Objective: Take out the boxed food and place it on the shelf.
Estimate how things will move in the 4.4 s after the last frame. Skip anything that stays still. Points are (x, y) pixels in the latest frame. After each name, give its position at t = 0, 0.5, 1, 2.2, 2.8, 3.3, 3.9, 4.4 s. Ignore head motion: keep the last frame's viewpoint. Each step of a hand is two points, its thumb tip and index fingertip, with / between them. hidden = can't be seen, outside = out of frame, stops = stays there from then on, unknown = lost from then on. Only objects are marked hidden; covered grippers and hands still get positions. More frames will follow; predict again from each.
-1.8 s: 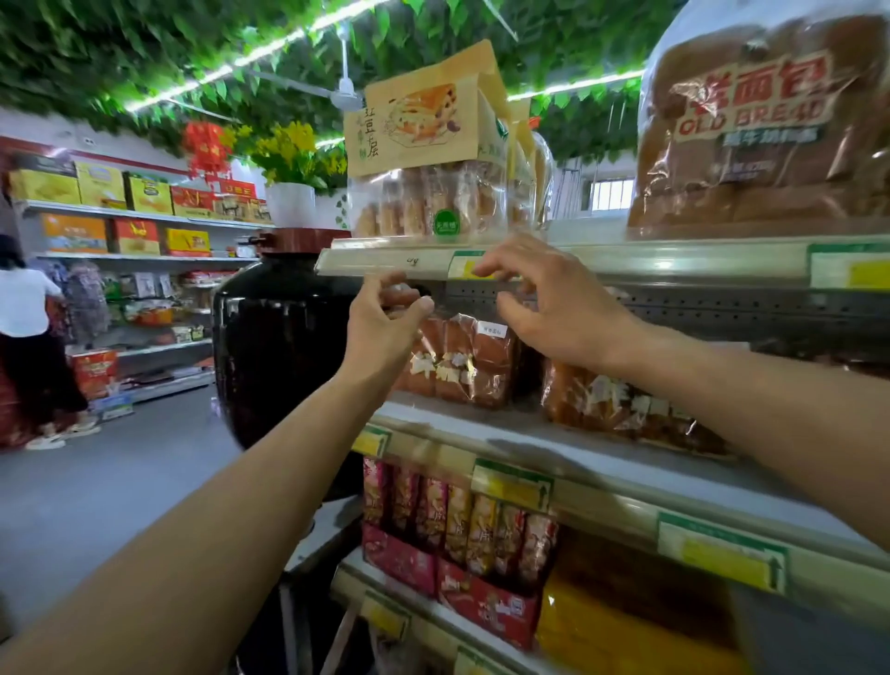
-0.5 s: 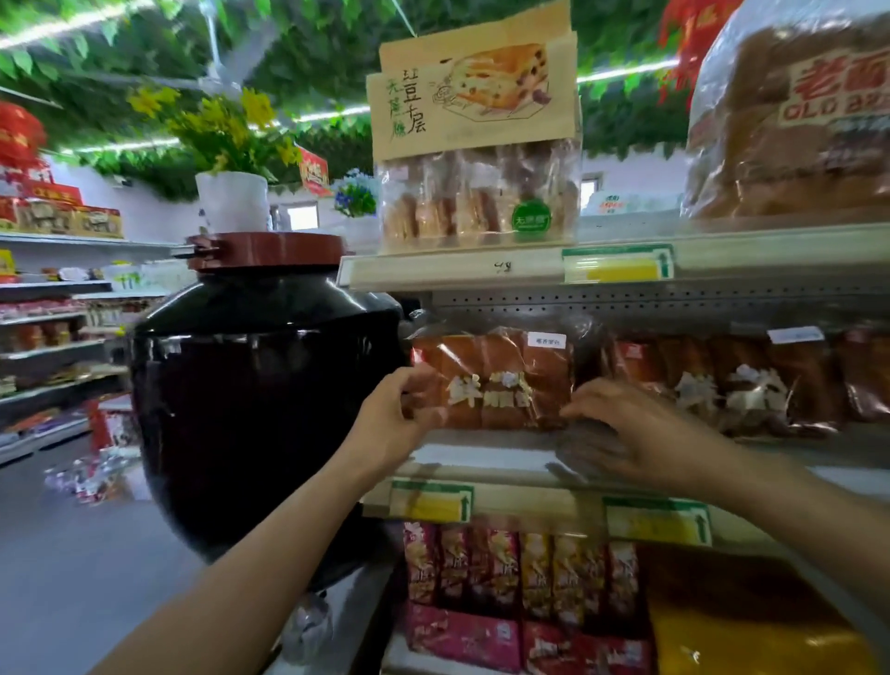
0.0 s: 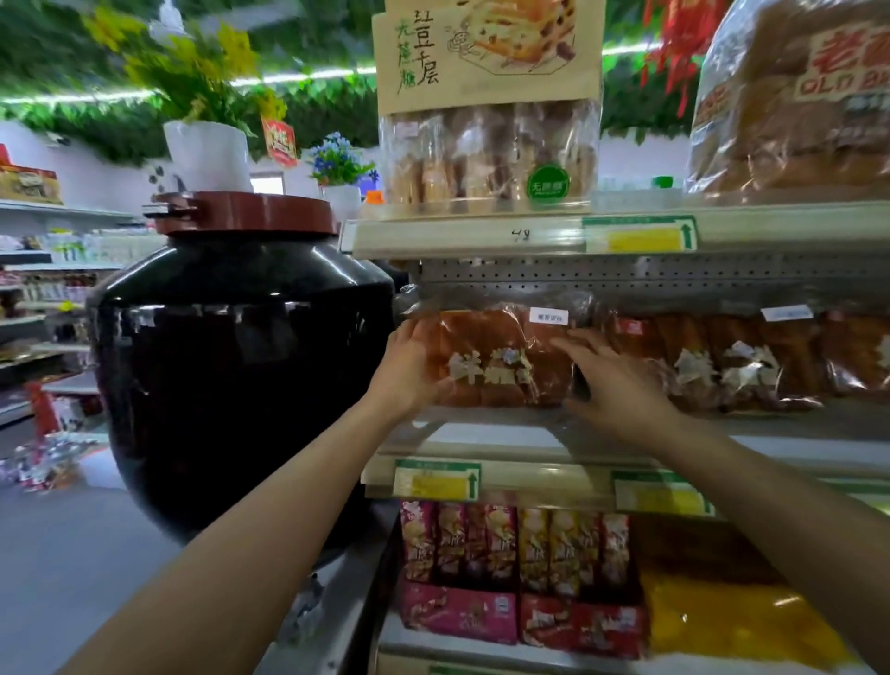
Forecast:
brown bread loaf in clear bag: (492, 356) (487, 357) (492, 362) (470, 354) stops
brown bread loaf in clear bag: (715, 362) (715, 362) (715, 362) (707, 361) (699, 361) (684, 360) (695, 355) (687, 358)
left hand: (459, 386)/(444, 324) (456, 390)/(449, 290) (451, 392)/(448, 301) (653, 372)/(591, 321) (669, 384)/(628, 342) (660, 375)/(610, 338) (677, 358)/(676, 358) (713, 356)/(698, 348)
right hand: (562, 402)/(547, 333) (527, 396)/(522, 289) (528, 402)/(525, 306) (749, 391)/(779, 306) (785, 401)/(795, 356) (774, 382)/(777, 349) (778, 391)/(769, 379) outside/(876, 394)

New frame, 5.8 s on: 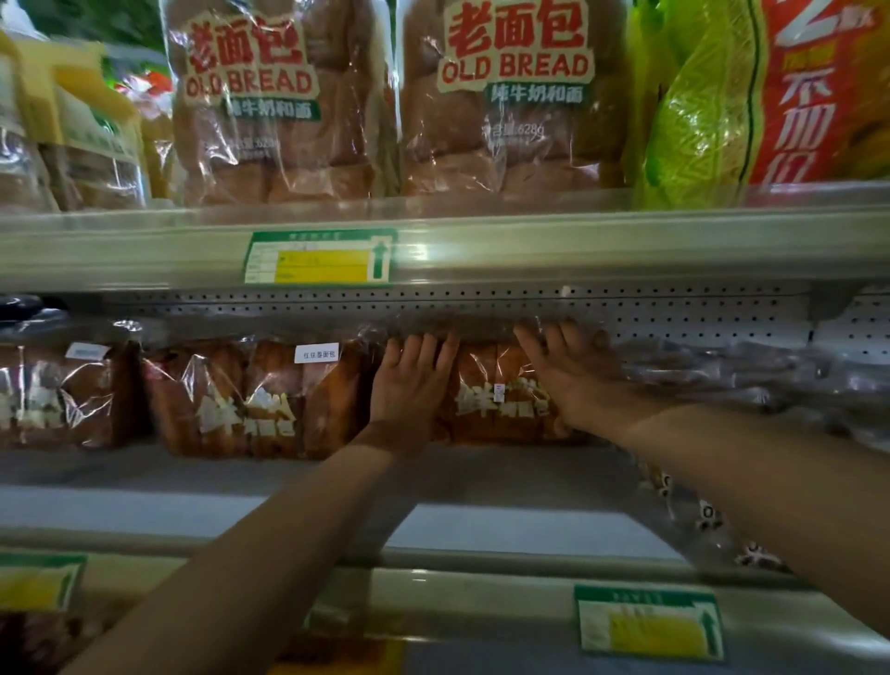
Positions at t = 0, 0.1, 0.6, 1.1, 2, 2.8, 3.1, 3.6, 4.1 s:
small clear bun packet: hidden hidden hidden (781, 516) (770, 487) (824, 500) (813, 499) (801, 496) (803, 501)
left hand: (451, 428)/(448, 325) (444, 424)/(443, 324) (459, 393)/(447, 314) (576, 433)/(589, 402) (638, 340)/(668, 375) outside/(808, 374) outside/(776, 367) (852, 531)/(803, 422) (855, 551)/(793, 401)
right hand: (563, 423)/(522, 316) (562, 414)/(518, 311) (529, 405)/(523, 308) (589, 372)/(575, 358) (750, 548)/(711, 385) (801, 564)/(722, 396) (818, 569)/(745, 403) outside outside/(840, 403)

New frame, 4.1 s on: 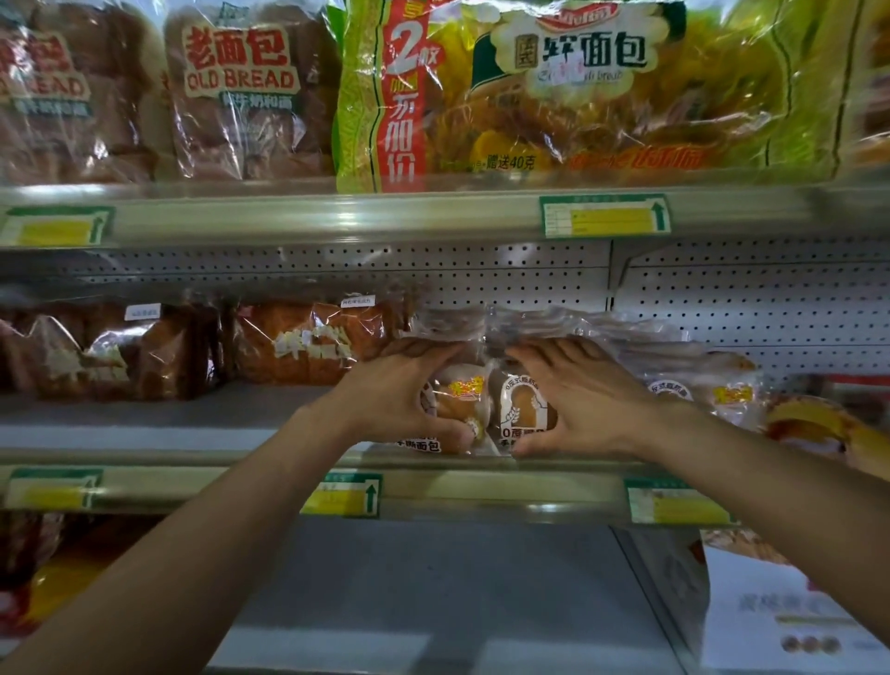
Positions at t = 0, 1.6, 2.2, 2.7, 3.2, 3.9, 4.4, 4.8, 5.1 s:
small clear bun packet: (702, 406) (695, 413) (681, 413) (673, 412) (659, 412) (698, 421) (680, 412) stops
left hand: (472, 440)/(473, 341) (627, 458)/(590, 333) (682, 440)/(653, 355) (687, 437)/(653, 352) (679, 437)/(644, 355) (630, 429)/(606, 330) (608, 437)/(573, 356) (590, 440)/(569, 348) (482, 437)/(463, 340)
right hand: (509, 448)/(508, 342) (681, 452)/(665, 351) (749, 309)/(710, 352) (733, 297)/(671, 346) (724, 289)/(679, 329) (726, 347)/(709, 304) (664, 438)/(637, 356) (645, 417)/(641, 347) (548, 429)/(542, 342)

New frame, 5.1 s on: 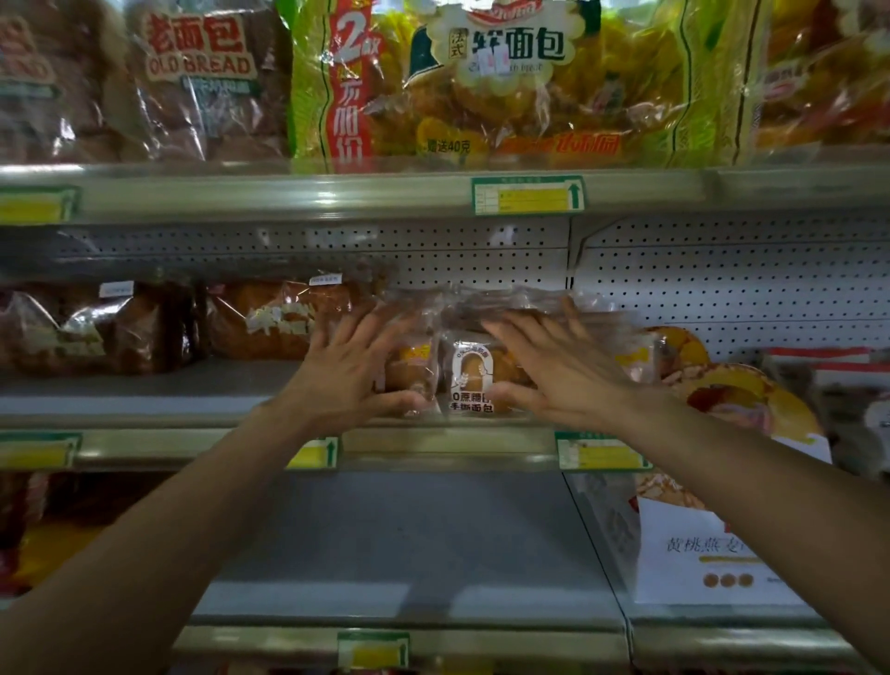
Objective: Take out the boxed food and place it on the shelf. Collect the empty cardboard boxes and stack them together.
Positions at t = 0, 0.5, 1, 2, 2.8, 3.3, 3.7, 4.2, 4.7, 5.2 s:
left hand: (426, 395)/(415, 311) (415, 392)/(388, 312) (331, 349)/(345, 361) (377, 398)/(329, 325) (288, 416)/(280, 399) outside/(76, 673) outside outside outside outside
right hand: (485, 387)/(485, 312) (452, 384)/(461, 317) (418, 342)/(428, 339) (406, 383)/(407, 317) (356, 399)/(353, 377) (122, 633)/(122, 625) outside outside outside outside

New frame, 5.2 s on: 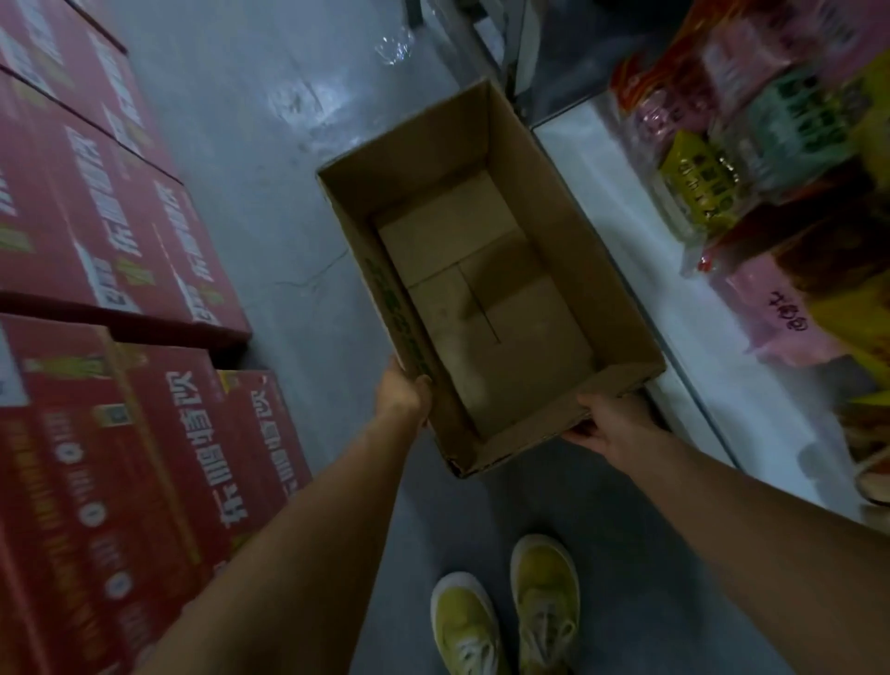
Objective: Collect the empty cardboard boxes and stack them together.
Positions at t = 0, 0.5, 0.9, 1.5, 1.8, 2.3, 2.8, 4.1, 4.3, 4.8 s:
open cardboard box with green print: (484, 285) (368, 136) hidden hidden hidden hidden hidden hidden hidden hidden
left hand: (422, 380)/(418, 359) (268, 365)/(263, 329) unknown
right hand: (572, 403)/(575, 389) (636, 331)/(637, 298) unknown

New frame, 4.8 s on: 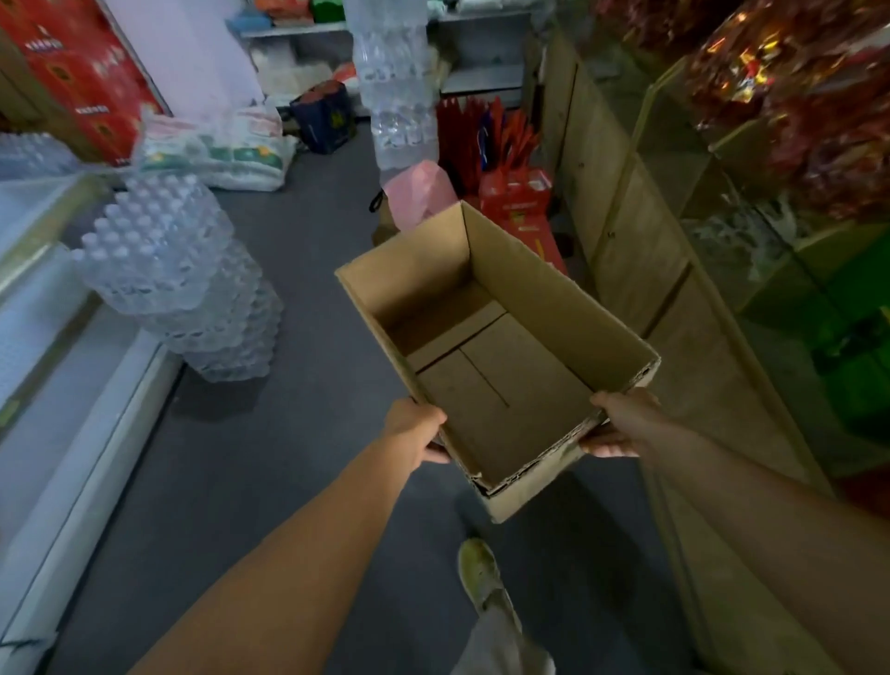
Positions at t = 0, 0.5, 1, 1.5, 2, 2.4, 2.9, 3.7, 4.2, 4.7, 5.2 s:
open cardboard box with green print: (492, 359) (497, 381) (517, 394) (517, 394) (517, 394) hidden hidden hidden hidden hidden hidden
left hand: (440, 421)/(432, 408) (476, 360)/(481, 354) (485, 348)/(489, 347) (436, 334)/(446, 331) (226, 529)/(233, 518) outside unknown
right hand: (593, 404)/(596, 410) (576, 341)/(579, 342) (556, 324)/(556, 325) (497, 295)/(491, 301) (302, 387)/(293, 391) outside outside outside outside outside outside

